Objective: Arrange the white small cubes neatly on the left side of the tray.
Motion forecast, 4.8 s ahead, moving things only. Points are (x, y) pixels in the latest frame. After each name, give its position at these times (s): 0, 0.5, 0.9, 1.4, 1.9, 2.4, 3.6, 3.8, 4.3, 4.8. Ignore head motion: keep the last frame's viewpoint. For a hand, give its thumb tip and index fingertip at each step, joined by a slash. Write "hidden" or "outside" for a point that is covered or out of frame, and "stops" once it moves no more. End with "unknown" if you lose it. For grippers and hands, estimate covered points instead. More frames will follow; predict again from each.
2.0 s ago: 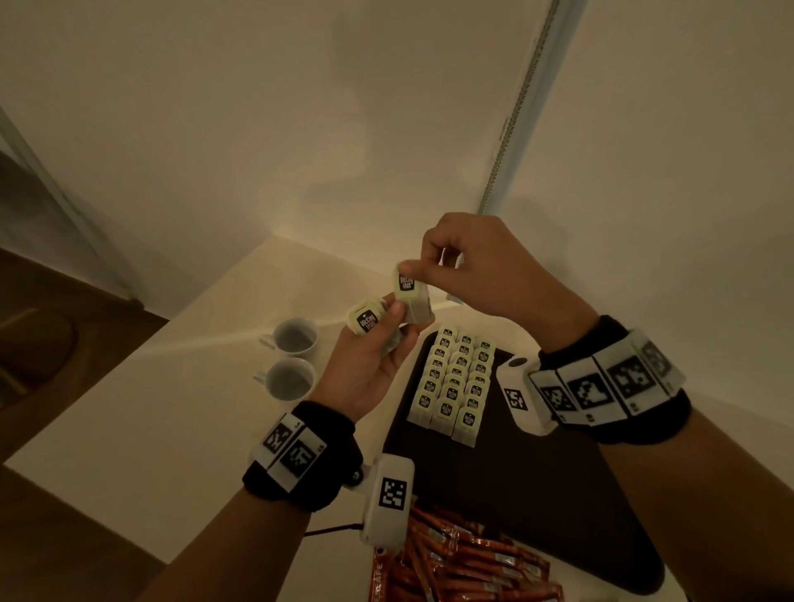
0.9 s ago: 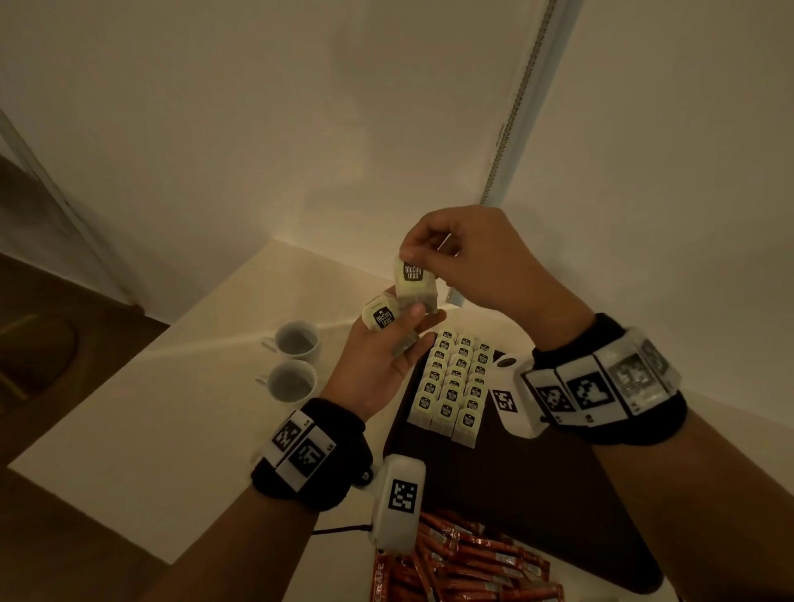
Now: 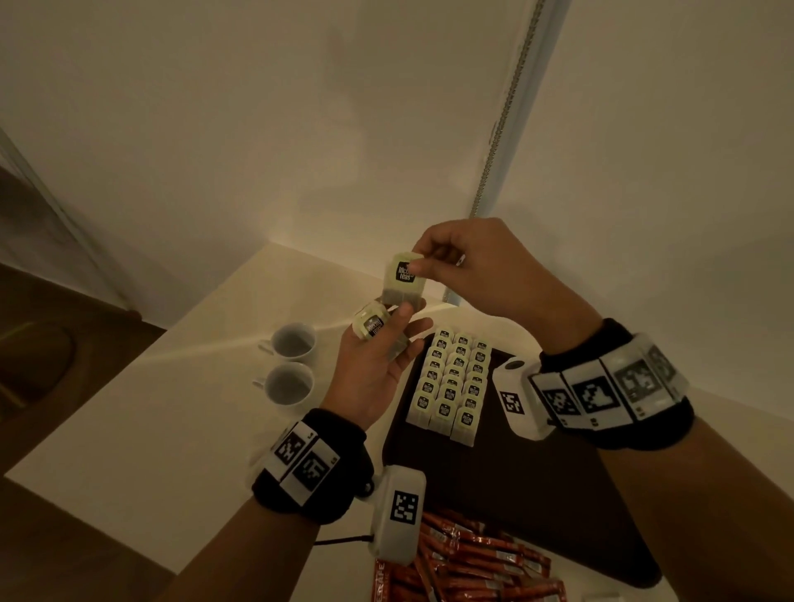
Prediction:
white tea bag with dark label: (403, 281) (428, 331) (419, 427) (417, 420) stops
white tea bag with dark label: (373, 326) (348, 344) (334, 345) (339, 347) (372, 348) (377, 302) (396, 263) (401, 266) (450, 383) (443, 431)
white tea bag with dark label: hidden hidden hidden hidden hidden (367, 334) (364, 310) (368, 311) (338, 332) (340, 339)
left hand: (407, 306)/(410, 296) (337, 302)/(368, 309) (300, 305)/(358, 312) (303, 305)/(366, 318) (339, 297)/(399, 315) (348, 281)/(394, 294) (393, 291)/(403, 280) (393, 291)/(404, 282) (309, 291)/(362, 294) (315, 300)/(364, 301)
right hand: (408, 263)/(410, 260) (437, 317)/(431, 317) (426, 417)/(427, 412) (419, 385)/(430, 383) (356, 355)/(350, 317) (382, 283)/(377, 282) (401, 219)/(413, 240) (403, 222)/(415, 242) (454, 365)/(448, 361) (453, 417)/(451, 417)

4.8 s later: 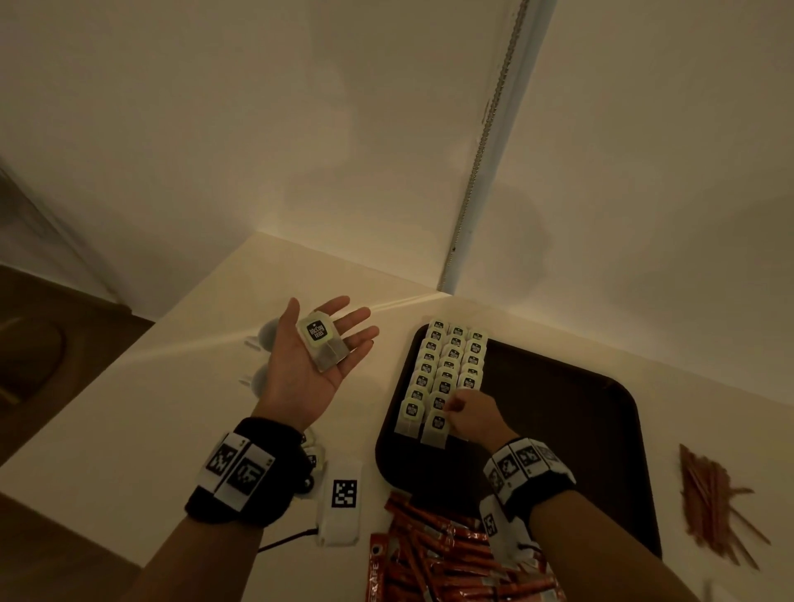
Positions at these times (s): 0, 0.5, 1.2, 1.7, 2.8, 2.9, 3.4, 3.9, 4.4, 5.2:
white tea bag with dark label: (323, 340) (345, 343) (341, 287) (359, 299) (460, 419) (460, 449) (458, 436) stops
left hand: (296, 297)/(350, 298) (302, 293)/(365, 303) (375, 284)/(381, 271) (396, 307)/(397, 294) (300, 399)/(314, 389) (266, 431)/(280, 421) (180, 516)/(199, 508) (235, 504)/(233, 493) (282, 471)/(270, 459) (306, 300)/(348, 317)
right hand: (447, 412)/(445, 412) (422, 334)/(422, 334) (371, 245)/(362, 236) (361, 271)/(355, 263) (464, 397)/(460, 397) (468, 430)/(463, 429) (471, 421)/(468, 420) (342, 444)/(334, 422) (308, 458)/(301, 434) (323, 320)/(321, 315)

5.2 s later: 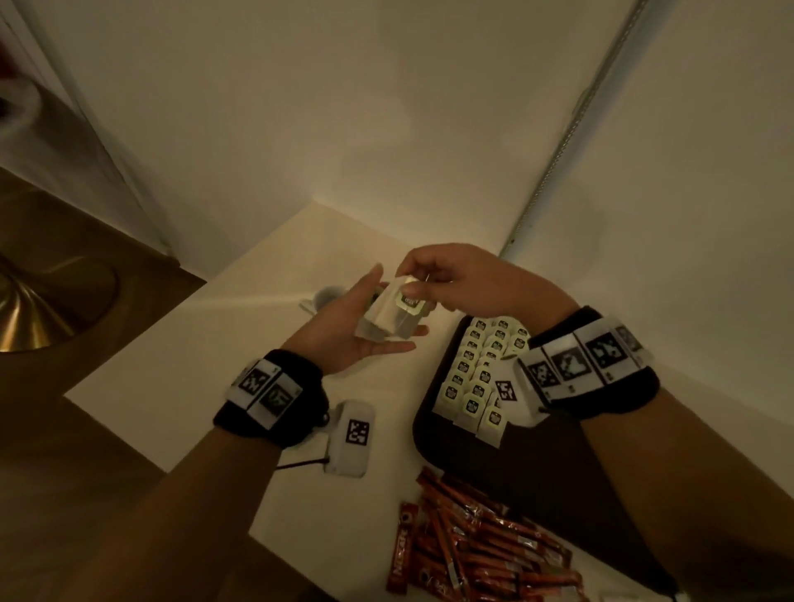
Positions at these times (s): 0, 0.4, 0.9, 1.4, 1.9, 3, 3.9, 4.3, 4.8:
white tea bag with dark label: (404, 308) (459, 275) (512, 220) (503, 232) (497, 238) (502, 295) (446, 411) (452, 411) (452, 411)
white tea bag with dark label: hidden (423, 290) (426, 266) (450, 270) (444, 283) (411, 307) (391, 312) (401, 308) (457, 269)
left hand: (386, 266)/(422, 289) (429, 247)/(459, 263) (452, 236)/(464, 230) (493, 249)/(491, 248) (463, 257)/(488, 255) (401, 257)/(431, 279) (361, 266)/(415, 285) (377, 259)/(433, 287) (413, 241)/(468, 265)
right hand: (401, 288)/(397, 283) (449, 253)/(446, 239) (471, 202)/(483, 198) (488, 191)/(470, 189) (485, 203)/(476, 211) (495, 276)/(494, 270) (453, 396)/(450, 396) (447, 288)/(435, 273) (431, 278)/(438, 242)

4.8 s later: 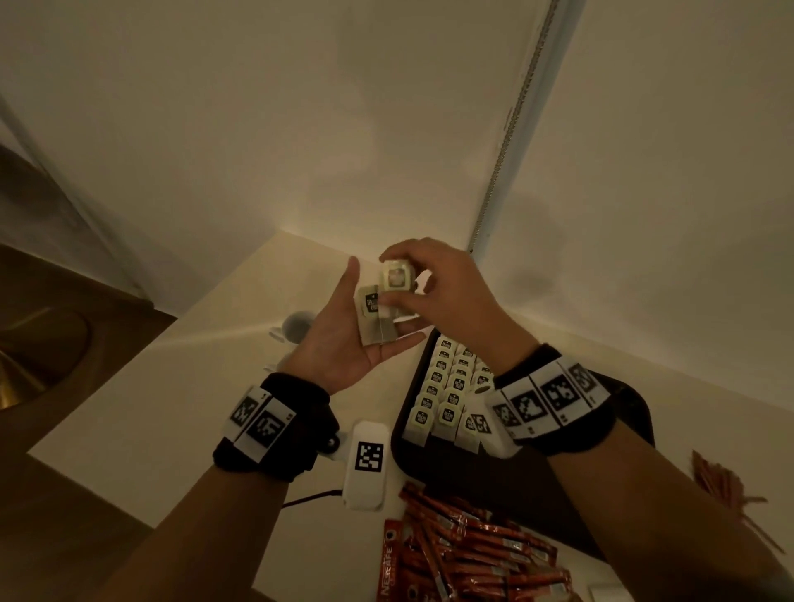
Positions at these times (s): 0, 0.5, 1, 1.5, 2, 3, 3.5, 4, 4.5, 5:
white tea bag with dark label: (397, 284) (416, 245) (415, 268) (417, 270) (408, 251) (447, 439) (443, 434) stops
white tea bag with dark label: (373, 314) (364, 288) (395, 303) (388, 298) (366, 288) (347, 327) (365, 332) (404, 279) (420, 271) (419, 282)
left hand: (358, 261)/(414, 279) (391, 259)/(404, 248) (431, 290)/(450, 279) (415, 283)/(427, 274) (401, 269)/(403, 255) (324, 290)/(372, 295) (327, 289)/(385, 302) (407, 273)/(413, 264) (418, 292)/(437, 283) (413, 297)/(424, 291)
right hand: (378, 295)/(382, 260) (400, 205)/(411, 216) (393, 231)/(411, 235) (396, 231)/(415, 238) (416, 226)/(420, 224) (453, 423)/(450, 420) (445, 375)/(445, 376) (404, 251)/(396, 252) (413, 232)/(408, 229) (412, 249)/(410, 244)

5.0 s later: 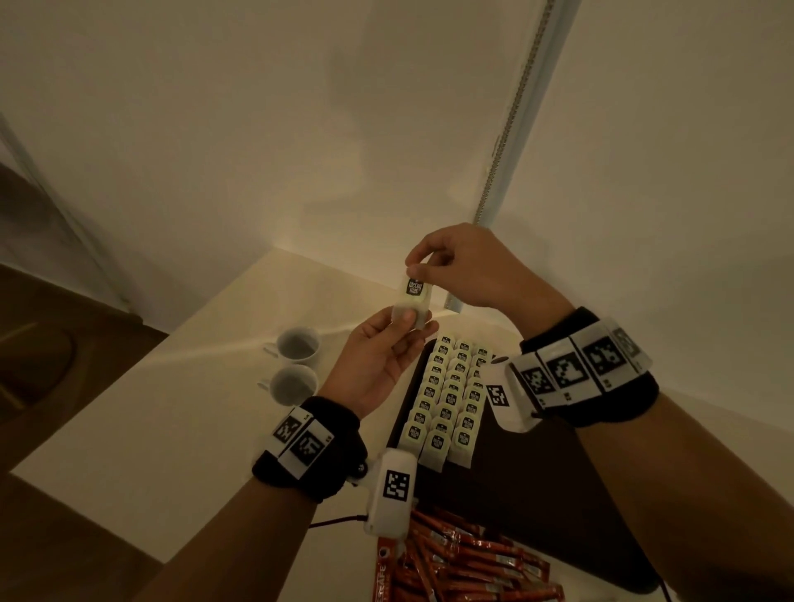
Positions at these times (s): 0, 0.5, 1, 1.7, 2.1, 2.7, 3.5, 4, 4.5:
white tea bag with dark label: (413, 298) (426, 289) (467, 465) (461, 457) stops
white tea bag with dark label: hidden hidden (277, 468) (277, 468) (275, 467) (310, 444) (385, 326) (386, 319) (400, 290)
left hand: (408, 312)/(418, 307) (416, 323)/(417, 305) (260, 443)/(274, 440) (230, 491)/(237, 478) (281, 471)/(267, 431) (318, 440)/(325, 435) (360, 284)/(400, 295) (368, 281)/(407, 301) (368, 272)/(410, 282)
right hand: (406, 267)/(404, 262) (422, 261)/(421, 261) (474, 449)/(468, 444) (464, 435)/(465, 429) (408, 532)/(403, 536) (391, 474)/(383, 473) (381, 342)/(384, 304) (390, 343)/(393, 312) (384, 309)/(389, 294)

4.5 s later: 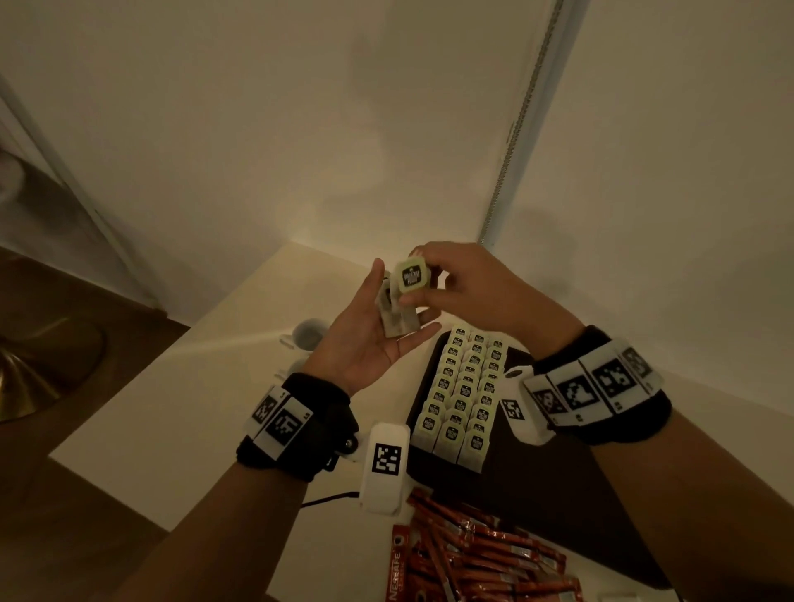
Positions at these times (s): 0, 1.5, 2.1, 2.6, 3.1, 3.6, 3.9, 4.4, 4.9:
white tea bag with dark label: (412, 279) (420, 260) (423, 285) (426, 448) (424, 443) stops
white tea bag with dark label: (397, 313) (396, 299) (380, 323) (337, 346) (339, 350) (344, 353) (350, 359) (396, 303) (419, 263)
white tea bag with dark label: hidden (379, 277) (364, 311) (322, 325) (325, 328) (328, 331) (338, 334) (357, 317) (382, 297)
left hand: (380, 261)/(423, 272) (416, 277)/(430, 266) (402, 304)/(408, 302) (310, 309)/(359, 320) (317, 314)/(361, 325) (320, 316)/(365, 328) (322, 321)/(375, 335) (372, 277)/(416, 288) (419, 288)/(423, 271)
right hand: (396, 299)/(401, 283) (412, 221)/(407, 215) (424, 264)/(427, 260) (437, 435)/(431, 430) (433, 430)/(431, 424) (433, 427)/(433, 423) (432, 391)/(433, 392) (405, 281)/(399, 281) (421, 227)/(414, 232)

